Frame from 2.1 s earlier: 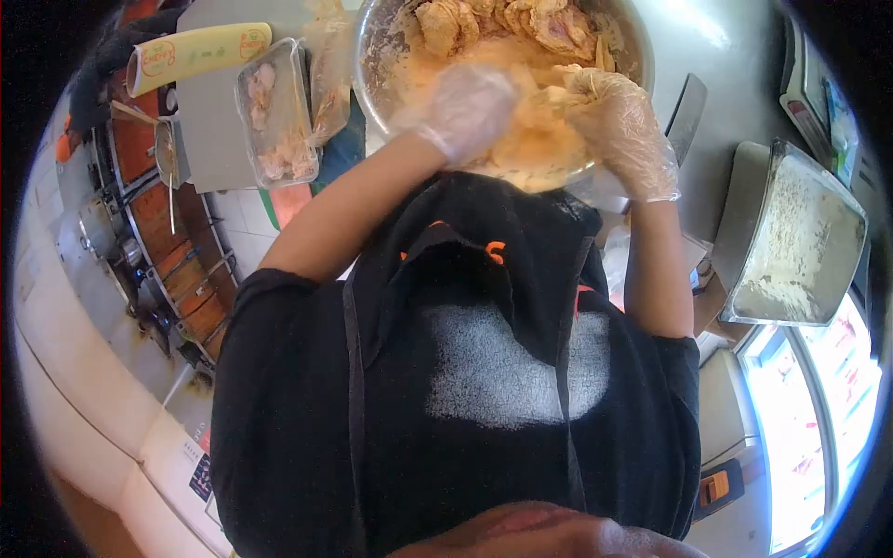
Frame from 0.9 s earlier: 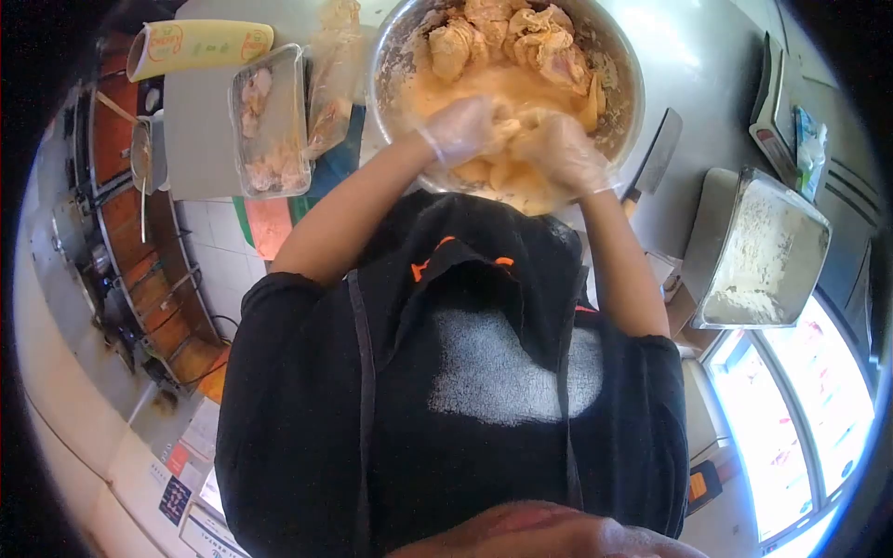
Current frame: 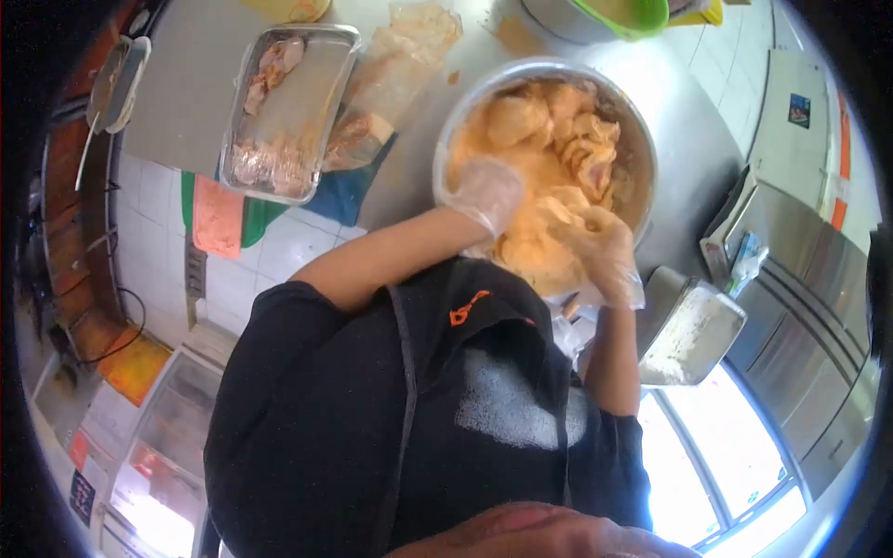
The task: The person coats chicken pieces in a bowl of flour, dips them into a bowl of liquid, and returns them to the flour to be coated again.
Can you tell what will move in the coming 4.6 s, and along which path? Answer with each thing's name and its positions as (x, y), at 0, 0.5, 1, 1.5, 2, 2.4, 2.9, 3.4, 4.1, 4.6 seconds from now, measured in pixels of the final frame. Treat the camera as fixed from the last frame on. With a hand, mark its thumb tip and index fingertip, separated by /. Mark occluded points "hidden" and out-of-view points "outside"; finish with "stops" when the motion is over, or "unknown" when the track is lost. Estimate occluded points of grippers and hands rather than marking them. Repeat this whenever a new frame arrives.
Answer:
floured chicken piece: (564, 208) outside outside outside (557, 205) (561, 218) stops
floured chicken piece: hidden hidden hidden (532, 207) (609, 23) outside outside (621, 113) hidden hidden
left hand: (502, 193)/(500, 192) (511, 243)/(509, 239) (516, 241)/(514, 235) (532, 228)/(530, 223) (622, 29)/(610, 29) outside outside (626, 95)/(637, 81) (485, 215)/(480, 202) (518, 266)/(523, 242)
right hand: (566, 220)/(574, 214) outside outside outside/(663, 5) (581, 227)/(578, 216) (550, 248)/(553, 239) (552, 247)/(553, 246) (622, 236)/(634, 214) (497, 233)/(503, 204) (489, 234)/(491, 216)

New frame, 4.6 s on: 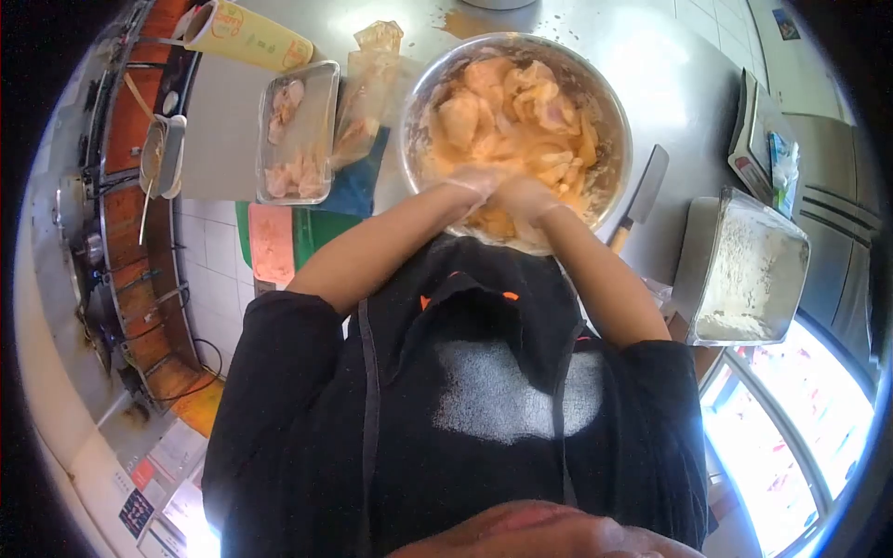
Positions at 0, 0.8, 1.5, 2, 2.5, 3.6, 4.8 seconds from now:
left hand: (513, 207)/(516, 186) (457, 116)/(443, 115) (451, 119)/(445, 146) (516, 152)/(516, 166) (459, 126)/(455, 135) (468, 149)/(467, 145) (470, 118)/(472, 118)
right hand: (489, 193)/(491, 180) (463, 188)/(466, 181) (551, 133)/(546, 141) (539, 149)/(555, 161) (529, 168)/(537, 175) (553, 124)/(535, 132) (476, 145)/(484, 141)

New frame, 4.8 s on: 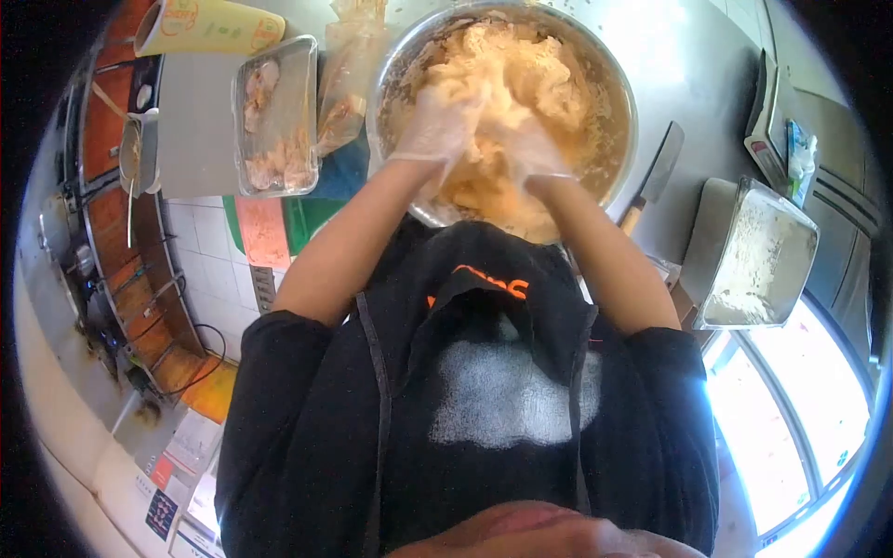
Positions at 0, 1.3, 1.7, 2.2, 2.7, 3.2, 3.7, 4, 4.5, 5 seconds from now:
heap of floured chicken pieces: (502, 70) (492, 102) (488, 114) (499, 100) (504, 103) (494, 109) (504, 80) (483, 84) (484, 98) (493, 90)
left hand: (475, 98)/(476, 96) (400, 70)/(422, 88) (440, 46)/(433, 71) (426, 32)/(407, 36) (507, 20)/(478, 54) (456, 73)/(437, 92) (471, 66)/(439, 43) (426, 47)/(432, 62) (440, 58)/(421, 62) (463, 9)/(438, 23)
right hand: (480, 125)/(488, 117) (582, 66)/(567, 75) (498, 55)/(495, 66) (585, 42)/(573, 52) (533, 53)/(523, 62) (553, 109)/(540, 116) (567, 71)/(568, 70) (549, 38)/(544, 47) (519, 42)/(521, 46) (555, 26)/(538, 31)

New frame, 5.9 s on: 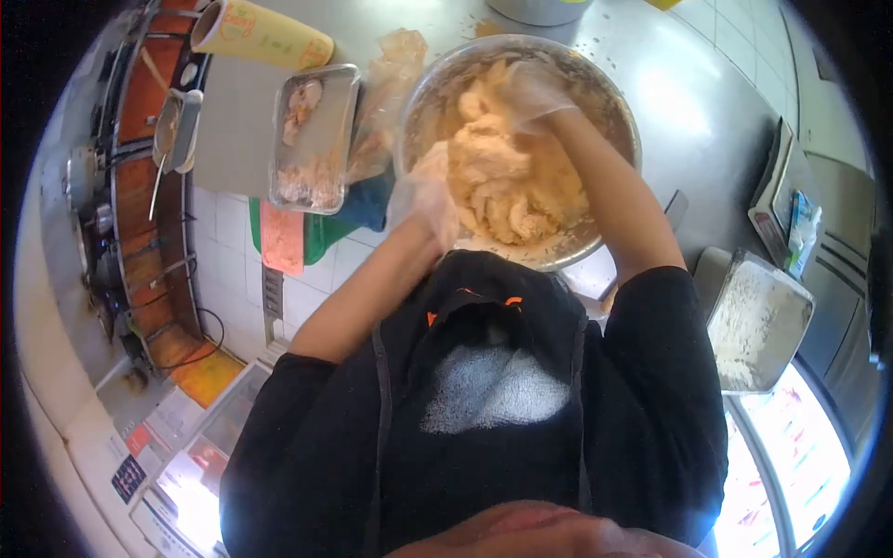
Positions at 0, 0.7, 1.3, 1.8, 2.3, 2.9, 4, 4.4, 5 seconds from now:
heap of floured chicken pieces: (494, 156) (538, 146) (519, 152) (525, 161) (542, 164) (533, 152) (521, 167) (534, 151) (526, 155)
left hand: (448, 147)/(465, 142) (491, 108)/(485, 108) (517, 89)/(506, 104) (497, 160)/(486, 145) (516, 182)/(509, 145) (509, 61)/(509, 69) (506, 101)/(492, 112) (490, 102)/(479, 98) (508, 83)/(493, 97)
right hand: (502, 86)/(514, 72) (572, 127)/(576, 128) (552, 125)/(540, 119) (572, 162)/(564, 162) (592, 166)/(578, 169) (572, 70)/(574, 76) (530, 106)/(532, 118) (576, 112)/(568, 115) (541, 116)/(543, 123)

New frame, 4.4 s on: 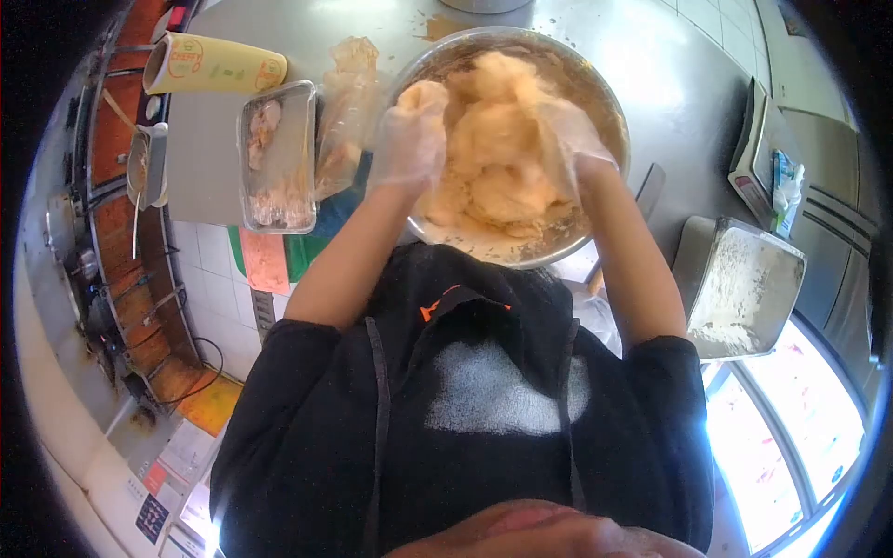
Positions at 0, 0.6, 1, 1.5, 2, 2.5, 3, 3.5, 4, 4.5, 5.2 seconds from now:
heap of floured chicken pieces: (497, 145) (491, 149) (505, 153) (494, 171) (513, 160) (497, 132) (497, 132) (497, 132) (497, 132) (503, 137) (506, 132)
left hand: (445, 102)/(434, 98) (461, 79)/(450, 94) (460, 95)/(443, 109) (489, 163)/(478, 154) (475, 148)/(469, 120) (527, 203)/(500, 184) (531, 242)/(511, 230) (490, 133)/(490, 78) (461, 82)/(464, 45) (487, 81)/(482, 69) (459, 118)/(450, 105)
right hand: (535, 100)/(528, 103) (500, 107)/(505, 113) (537, 122)/(539, 119) (542, 150)/(529, 156) (564, 145)/(560, 142) (509, 97)/(499, 80) (614, 116)/(521, 54) (487, 184)/(512, 123) (479, 220)/(474, 202) (555, 120)/(560, 73) (577, 82)/(561, 85)

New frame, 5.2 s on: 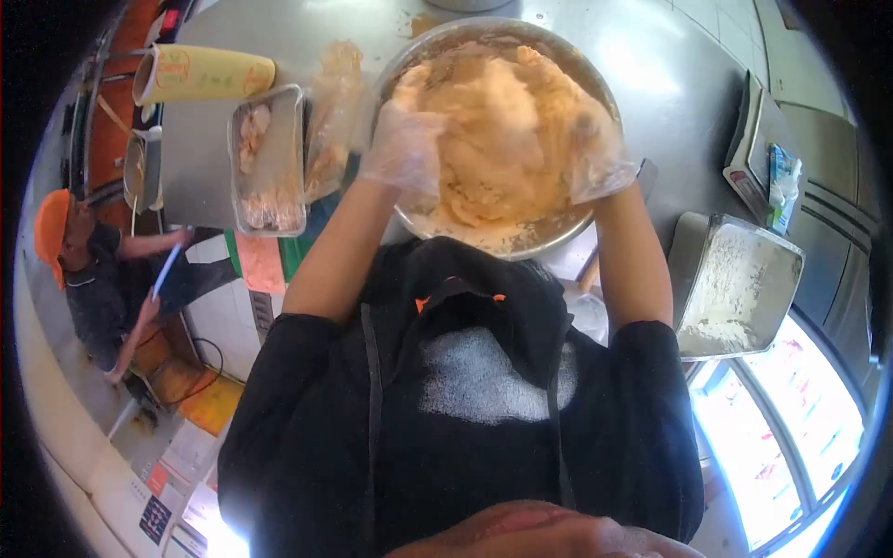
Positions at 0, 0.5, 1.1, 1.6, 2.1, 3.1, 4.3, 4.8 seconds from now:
heap of floured chicken pieces: (491, 131) (483, 151) (504, 146) (495, 147) (502, 146) (506, 141) (504, 139) (513, 130)
left hand: (442, 118)/(434, 105) (454, 130)/(443, 121) (455, 117)/(448, 100) (460, 135)/(463, 114) (448, 127)/(436, 114) (463, 103)/(452, 78) (470, 46)/(444, 56) (514, 41)/(511, 61)
right hand: (560, 79)/(545, 82) (481, 92)/(486, 100) (552, 136)/(544, 113) (504, 102)/(507, 106) (562, 113)/(559, 115) (563, 128)/(566, 117) (554, 111)/(557, 109) (563, 62)/(545, 63)

